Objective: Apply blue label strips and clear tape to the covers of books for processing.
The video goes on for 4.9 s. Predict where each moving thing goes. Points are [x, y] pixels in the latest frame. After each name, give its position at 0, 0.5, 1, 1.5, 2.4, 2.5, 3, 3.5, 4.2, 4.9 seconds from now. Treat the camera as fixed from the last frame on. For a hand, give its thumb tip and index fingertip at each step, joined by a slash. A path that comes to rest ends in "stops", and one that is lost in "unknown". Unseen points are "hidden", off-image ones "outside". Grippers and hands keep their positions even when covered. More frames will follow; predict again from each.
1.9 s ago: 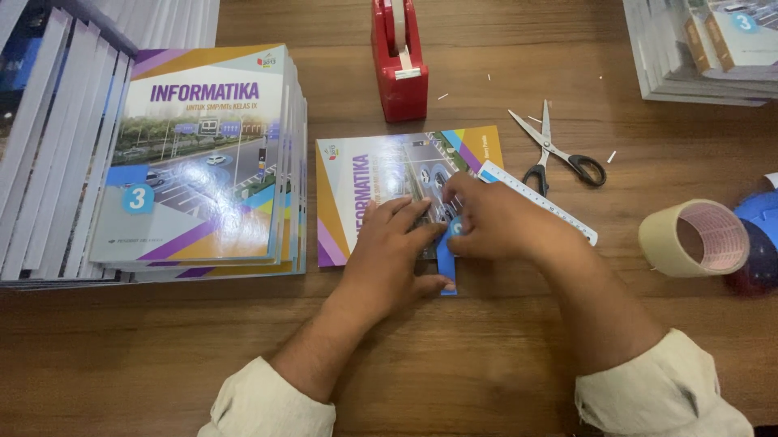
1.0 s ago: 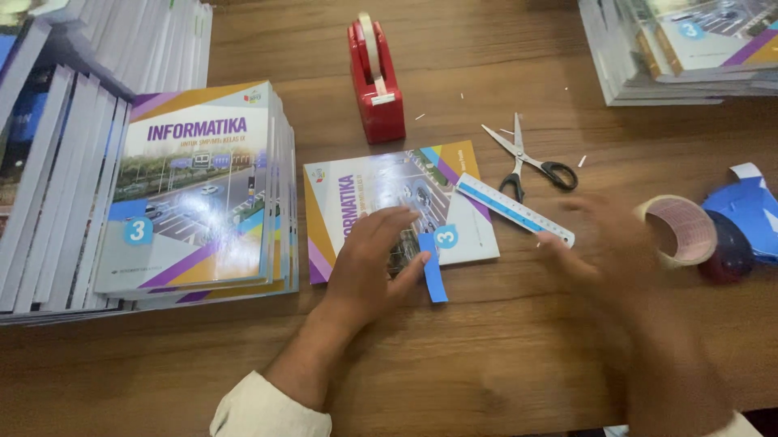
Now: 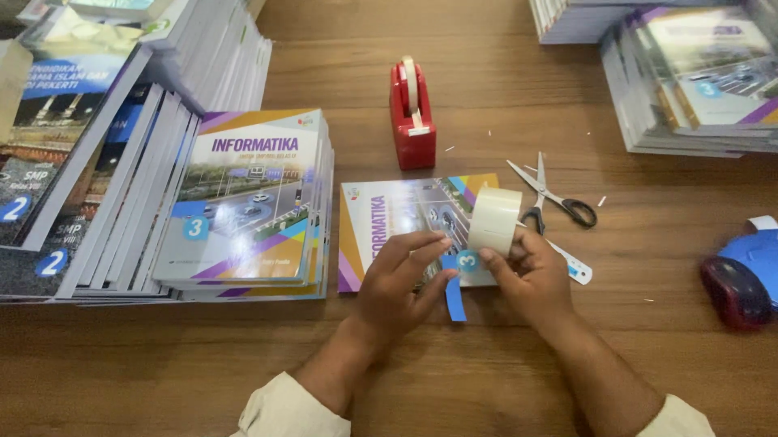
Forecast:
roll of clear packing tape: [495, 221] [471, 239] [473, 241] [477, 240] [479, 241] [482, 240] [489, 246] [485, 246] [495, 252] [490, 256]
left hand: [457, 272]/[451, 240] [452, 265]/[455, 250] [453, 263]/[444, 251] [447, 263]/[446, 254] [444, 267]/[441, 262] [445, 268]/[442, 261] [447, 273]/[446, 270] [446, 275]/[447, 272] [445, 273]/[446, 270] [438, 276]/[443, 273]
right hand: [484, 252]/[490, 232] [464, 277]/[471, 272] [466, 276]/[473, 273] [470, 277]/[479, 272] [468, 285]/[478, 268] [468, 283]/[475, 265] [471, 293]/[471, 268] [472, 291]/[482, 272] [472, 293]/[467, 270] [464, 295]/[464, 274]

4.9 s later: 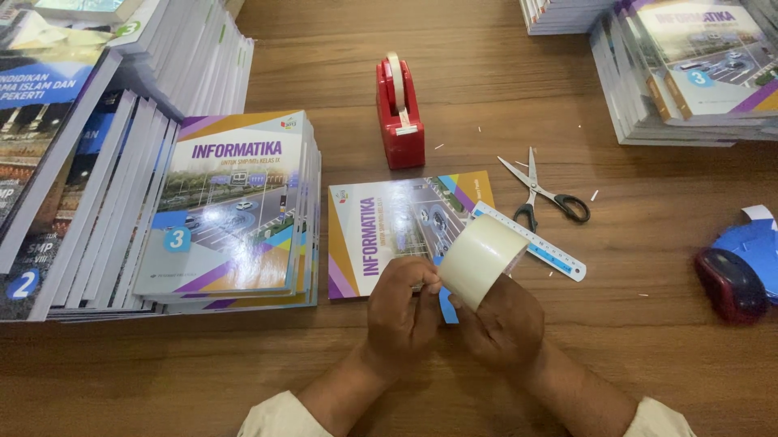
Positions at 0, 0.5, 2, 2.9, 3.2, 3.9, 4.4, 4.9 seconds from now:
roll of clear packing tape: [483, 260] [479, 254] [472, 250] [470, 249] [467, 252] [468, 248] [466, 249] [456, 254]
left hand: [429, 283]/[434, 279] [434, 280]/[437, 277] [443, 278]/[445, 281] [451, 275]/[448, 278] [444, 277]/[440, 282] [445, 275]/[449, 273] [449, 276]/[451, 278] [445, 282]/[448, 281]
right hand: [457, 299]/[457, 277] [460, 300]/[474, 286] [466, 290]/[475, 293] [461, 285]/[464, 283] [459, 292]/[462, 284] [459, 285]/[455, 275] [460, 285]/[449, 276] [457, 295]/[452, 292]

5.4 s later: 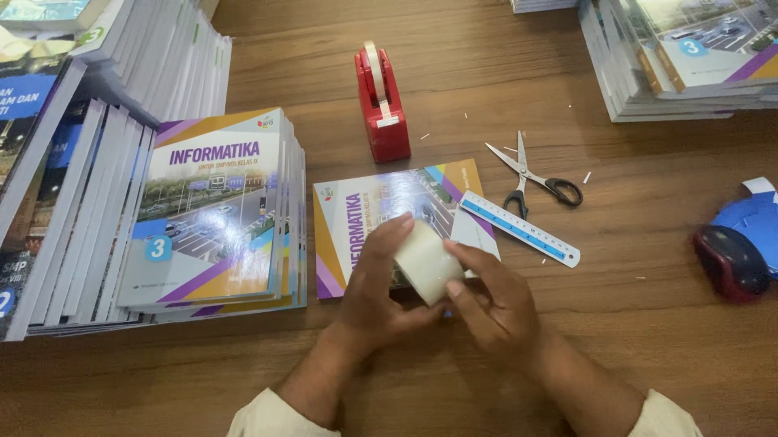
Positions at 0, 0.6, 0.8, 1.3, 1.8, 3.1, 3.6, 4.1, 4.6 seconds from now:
roll of clear packing tape: [427, 261] [425, 259] [426, 259] [426, 262] [433, 274] [436, 277] [434, 278] [435, 275] [444, 289]
left hand: [447, 299]/[409, 226] [442, 286]/[422, 229] [443, 286]/[421, 231] [430, 281]/[434, 234] [453, 309]/[432, 231] [454, 323]/[425, 231] [455, 322]/[427, 233] [455, 322]/[426, 233] [448, 333]/[418, 229]
right hand: [454, 287]/[448, 247] [462, 261]/[455, 271] [463, 262]/[461, 266] [460, 263]/[458, 266] [466, 273]/[471, 280] [473, 270]/[467, 275] [451, 290]/[448, 253] [460, 272]/[456, 272] [476, 280]/[471, 283]

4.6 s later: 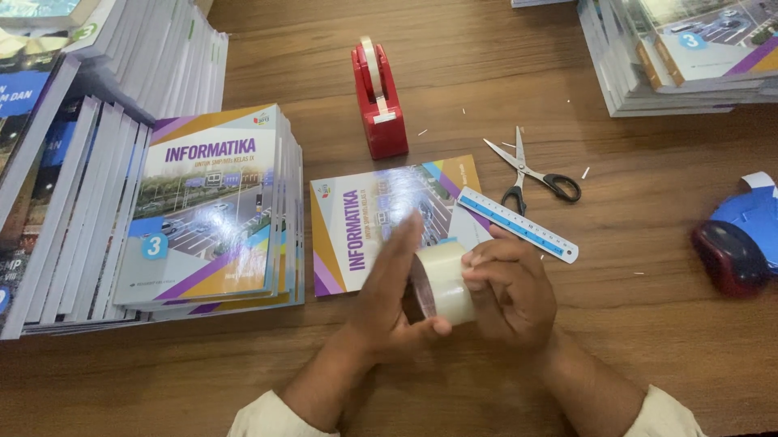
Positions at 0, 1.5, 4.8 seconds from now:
roll of clear packing tape: [442, 284] [466, 305] [453, 305]
left hand: [446, 328]/[416, 224] [416, 270]/[420, 274] [429, 239]/[429, 217]
right hand: [474, 275]/[469, 278] [484, 365]/[491, 294] unknown

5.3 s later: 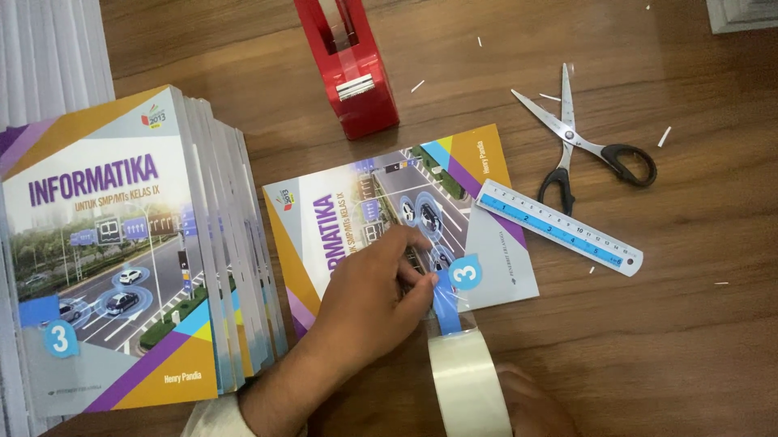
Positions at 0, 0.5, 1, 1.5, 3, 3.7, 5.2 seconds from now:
Informatika textbook: [399, 231] [399, 231] [399, 231] [399, 231] [447, 411] stops
roll of clear packing tape: [468, 385] [460, 384] [456, 381] [456, 374] [477, 352] [486, 386] [475, 365]
blue label strip: [445, 302] [445, 302] [445, 302] [445, 302] [456, 318] [464, 328] [464, 328]
left hand: [433, 282]/[428, 251] [429, 306]/[449, 299] [406, 354]/[455, 321] [405, 328]/[409, 281] [446, 395]/[426, 319] [447, 392]/[426, 309] [442, 415]/[472, 321]

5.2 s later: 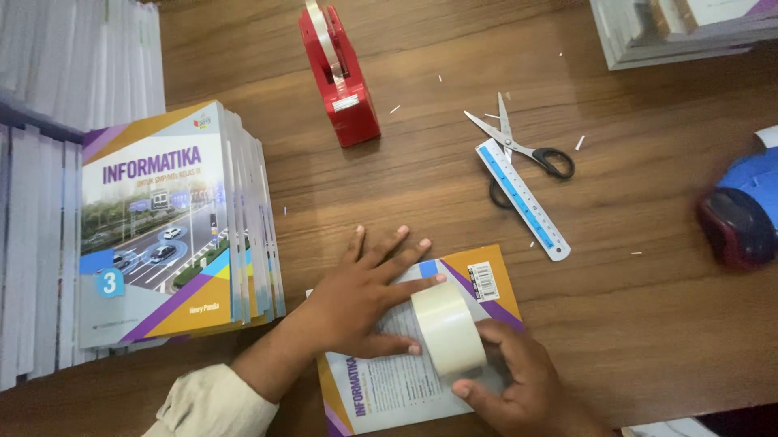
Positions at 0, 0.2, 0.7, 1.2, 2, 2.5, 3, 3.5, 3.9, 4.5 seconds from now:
Informatika textbook: [419, 337] [421, 348] [438, 264] [445, 277] [440, 284] [430, 273] [410, 274] [411, 241] [402, 261] [402, 261]
roll of clear packing tape: [447, 329] [447, 325] [472, 256] [466, 258] [432, 278] [417, 267] [406, 264] [380, 231] [390, 266] [412, 305]
black-handled scissors: [511, 146] [511, 146] [511, 146] [521, 150] [662, 66] [637, 105] [471, 197] [481, 267] [477, 279] [471, 276]
blue label strip: [428, 269] [434, 280] hidden hidden [492, 315] [465, 315] [448, 322] [392, 300] [390, 334] hidden
left hand: [416, 359]/[440, 280] [413, 368]/[435, 257] [400, 236]/[386, 200] [466, 303]/[442, 253] [412, 307]/[418, 259] [395, 285]/[395, 253] [372, 283]/[376, 252] [349, 235]/[335, 232] [374, 323]/[371, 250] [407, 332]/[389, 288]
right hand: [459, 388]/[467, 336] [475, 380]/[491, 323] outside/[445, 397] [556, 183]/[560, 179] [651, 134]/[705, 94] [638, 137]/[635, 117] [483, 238]/[490, 202] [481, 307]/[498, 265] [479, 309]/[486, 254] [476, 305]/[482, 251]

